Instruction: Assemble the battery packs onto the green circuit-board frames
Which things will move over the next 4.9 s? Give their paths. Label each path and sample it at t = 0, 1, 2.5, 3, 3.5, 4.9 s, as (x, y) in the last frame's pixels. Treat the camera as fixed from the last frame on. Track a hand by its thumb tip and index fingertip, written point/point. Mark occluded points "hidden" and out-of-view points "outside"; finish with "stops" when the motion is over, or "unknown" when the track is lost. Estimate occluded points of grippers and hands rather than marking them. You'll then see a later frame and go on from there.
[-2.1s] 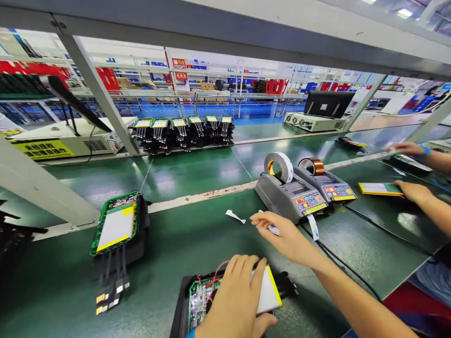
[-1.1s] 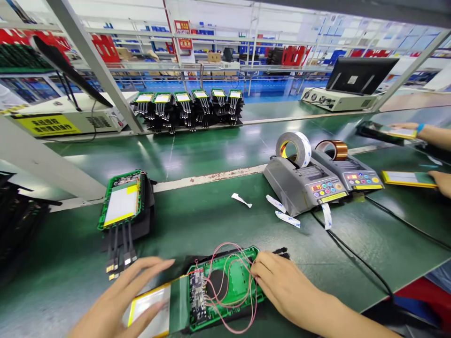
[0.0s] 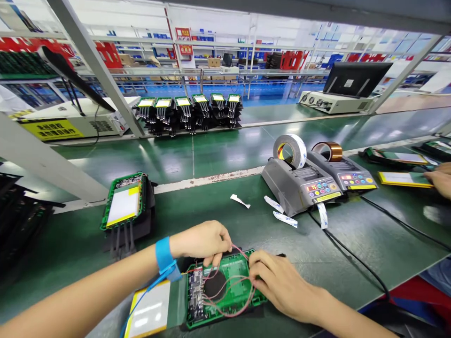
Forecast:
white-backed adhesive tape strip: (323, 215) (323, 215) (323, 215) (323, 215) (325, 233) (245, 296)
left hand: (230, 250)/(230, 256) (208, 315)/(224, 317) (211, 320)/(228, 317) unknown
right hand: (255, 278)/(253, 282) (266, 311)/(259, 294) (266, 311)/(265, 294) (279, 280)/(271, 263) (317, 235)/(317, 236) (254, 316)/(247, 296)

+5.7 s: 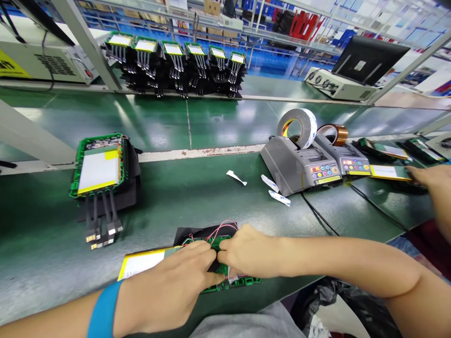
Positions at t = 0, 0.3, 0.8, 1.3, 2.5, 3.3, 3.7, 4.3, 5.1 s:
white-backed adhesive tape strip: (232, 273) (230, 273) (230, 260) (231, 255) (231, 261) stops
left hand: (196, 285)/(228, 288) (197, 286)/(232, 284) (196, 283)/(232, 281) (197, 289)/(228, 280) (216, 296)/(223, 264) (221, 293)/(220, 259) (221, 293)/(220, 259) (218, 286)/(222, 256) (215, 285)/(222, 256)
right hand: (229, 275)/(231, 262) (224, 272)/(226, 254) (228, 238)/(223, 213) (332, 180)/(336, 167) (230, 252)/(232, 252) (225, 245)/(224, 244) (226, 243)/(225, 245) (229, 242)/(227, 242) (235, 248)/(234, 248)

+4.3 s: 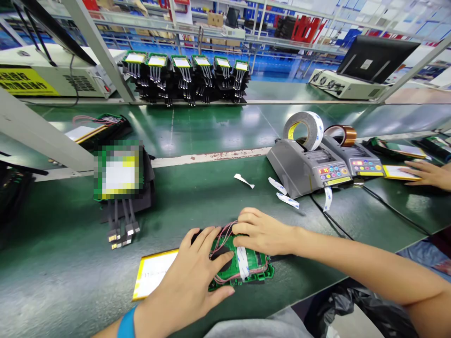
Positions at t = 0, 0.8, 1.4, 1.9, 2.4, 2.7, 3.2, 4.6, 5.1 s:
green circuit-board frame with wires: (234, 260) (234, 259) (236, 255) (236, 251) (239, 252) (239, 260) (237, 261) stops
white-backed adhesive tape strip: (242, 262) (243, 264) (254, 259) (243, 278) (260, 182) stops
left hand: (230, 286)/(232, 257) (227, 285)/(232, 257) (229, 279)/(239, 242) (228, 275)/(241, 242) (232, 267)/(237, 218) (229, 233)/(240, 209) (199, 249)/(226, 243) (217, 249)/(234, 239) (212, 254)/(235, 238)
right hand: (239, 243)/(237, 243) (245, 249)/(244, 249) (267, 253)/(269, 260) (264, 269)/(263, 274) (266, 234)/(260, 209) (256, 238)/(249, 229) (259, 237)/(247, 226) (252, 251)/(243, 240) (248, 253)/(242, 239)

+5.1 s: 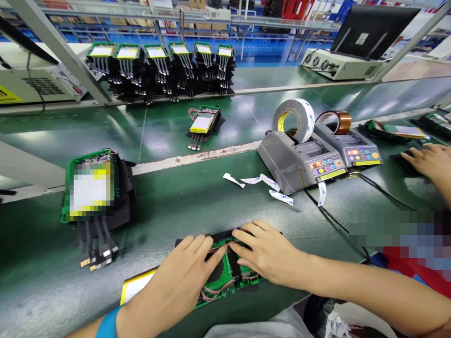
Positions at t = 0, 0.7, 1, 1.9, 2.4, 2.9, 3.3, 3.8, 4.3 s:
silver battery pack with yellow edge: (138, 285) (138, 285) (120, 306) outside outside (207, 329) (225, 300) (236, 280) (237, 279)
green circuit-board frame with wires: (222, 272) (221, 272) (217, 276) (218, 283) (215, 272) stops
left hand: (199, 268)/(225, 247) (191, 290)/(220, 260) (173, 299)/(197, 264) unknown
right hand: (238, 263)/(232, 247) (236, 267)/(228, 247) (235, 270)/(229, 248) outside/(167, 255) (215, 332)/(210, 263) (224, 330)/(224, 260) (242, 308)/(251, 237) (249, 295)/(254, 241) (252, 299)/(256, 244)

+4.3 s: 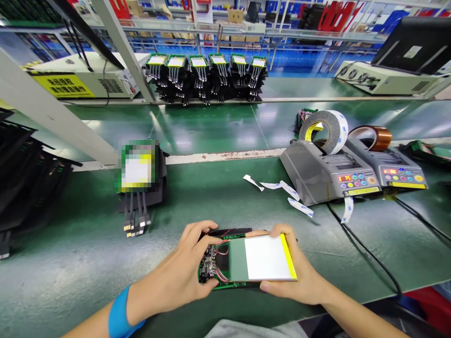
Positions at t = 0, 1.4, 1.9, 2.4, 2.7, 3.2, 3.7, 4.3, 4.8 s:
silver battery pack with yellow edge: (262, 258) (253, 259) (250, 259) (244, 259) stops
left hand: (209, 276)/(223, 246) (208, 287)/(213, 240) (211, 273)/(213, 248) (210, 271)/(212, 250) (206, 274)/(212, 256) (205, 283)/(220, 270) (192, 289)/(222, 291) (191, 290)/(220, 287) (202, 304)/(218, 276)
right hand: (266, 291)/(274, 242) (262, 279)/(245, 245) (254, 282)/(245, 249) (247, 281)/(238, 249) stops

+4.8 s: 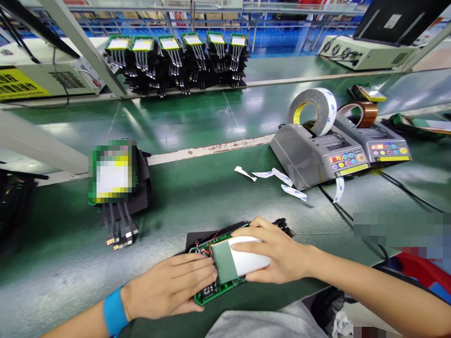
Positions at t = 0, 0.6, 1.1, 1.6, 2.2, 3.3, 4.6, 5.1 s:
silver battery pack with yellow edge: (241, 258) (241, 261) (242, 263) (244, 264) (242, 264) (235, 268) (236, 257) (240, 254)
left hand: (203, 308)/(217, 276) (207, 293)/(215, 278) (202, 312)/(212, 288) (209, 307)/(215, 281) (210, 302)/(215, 280) (209, 300)/(210, 283) (204, 255)/(212, 255) (213, 284)/(212, 254)
right hand: (247, 280)/(234, 249) (246, 276)/(234, 247) (245, 276)/(235, 248) (247, 276)/(237, 248) (245, 273)/(237, 247) (238, 285)/(223, 249) (224, 247)/(224, 248) (250, 249)/(234, 238)

